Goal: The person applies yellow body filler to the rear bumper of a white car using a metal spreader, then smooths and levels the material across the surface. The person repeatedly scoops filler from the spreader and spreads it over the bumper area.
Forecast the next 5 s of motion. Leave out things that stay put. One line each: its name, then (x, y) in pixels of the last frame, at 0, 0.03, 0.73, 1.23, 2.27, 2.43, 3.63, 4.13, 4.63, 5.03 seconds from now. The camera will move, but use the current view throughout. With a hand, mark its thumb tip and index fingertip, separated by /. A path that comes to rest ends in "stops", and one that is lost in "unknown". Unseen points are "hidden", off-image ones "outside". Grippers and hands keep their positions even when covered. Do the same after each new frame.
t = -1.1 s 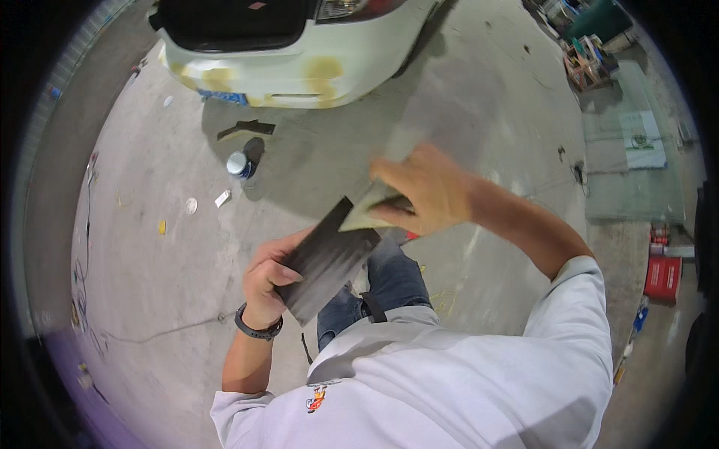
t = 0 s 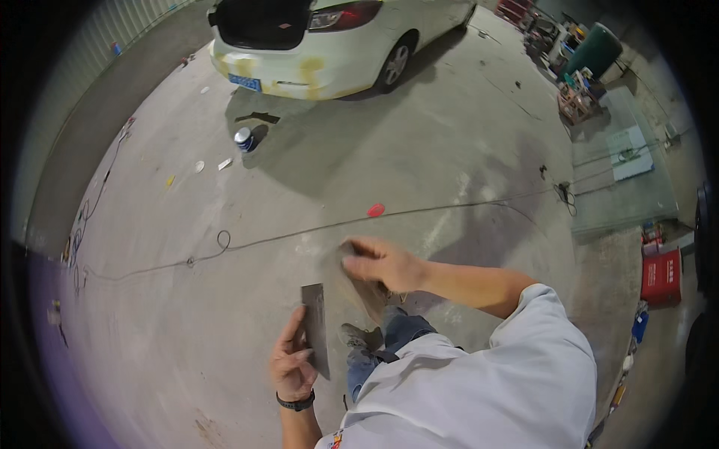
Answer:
dark metal spreader: (316, 329) (325, 336) (454, 296) (433, 342) (296, 331) (280, 336) (266, 192) (219, 184) (222, 186) (240, 172)
filler-stained scraper: (365, 284) (361, 279) (507, 310) (460, 327) (363, 317) (331, 332) (286, 151) (271, 182) (269, 177) (291, 182)
left hand: (292, 345)/(290, 301) (304, 353)/(297, 309) (452, 284)/(456, 272) (442, 335)/(417, 339) (285, 331)/(278, 321) (270, 335)/(264, 329) (249, 185)/(260, 178) (201, 176)/(205, 170) (217, 177)/(208, 172) (236, 164)/(234, 155)
right hand: (354, 274)/(344, 275) (355, 258)/(345, 262) (504, 312)/(501, 287) (469, 339)/(459, 327) (354, 333)/(351, 329) (332, 339)/(315, 326) (292, 159)/(281, 160) (270, 190)/(268, 188) (268, 187)/(269, 187) (296, 179)/(293, 174)

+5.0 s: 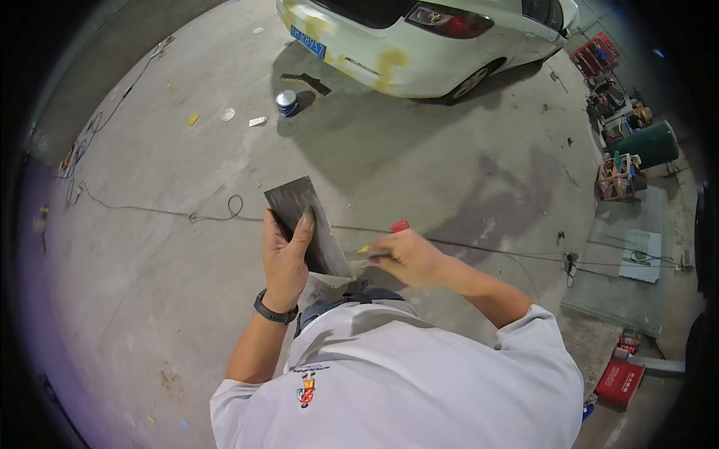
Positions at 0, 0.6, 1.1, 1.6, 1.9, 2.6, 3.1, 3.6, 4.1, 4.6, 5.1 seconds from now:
dark metal spreader: (308, 227) (416, 241) (401, 223) (386, 231) (363, 241) (379, 228) (371, 250) (327, 220) (331, 243) (364, 253) (331, 231)
filler-stained scraper: (365, 257) (435, 209) (432, 228) (428, 250) (425, 264) (410, 254) (415, 218) (374, 264) (394, 240) (407, 217) (386, 271)
left hand: (306, 217)/(301, 194) (423, 232)/(406, 213) (411, 207)/(391, 194) (387, 223)/(373, 201) (367, 224)/(355, 196) (374, 205)/(370, 186) (368, 218)/(361, 193) (320, 205)/(326, 199) (320, 225)/(314, 205) (355, 233)/(350, 224) (321, 217)/(312, 205)
right hand: (372, 258)/(368, 246) (449, 186)/(413, 192) (439, 196)/(396, 179) (413, 270)/(394, 205) (429, 246)/(415, 242) (396, 252)/(427, 239) (400, 212)/(407, 216) (388, 250)/(380, 239) (403, 257)/(393, 244) (409, 197)/(399, 196) (386, 266)/(403, 253)

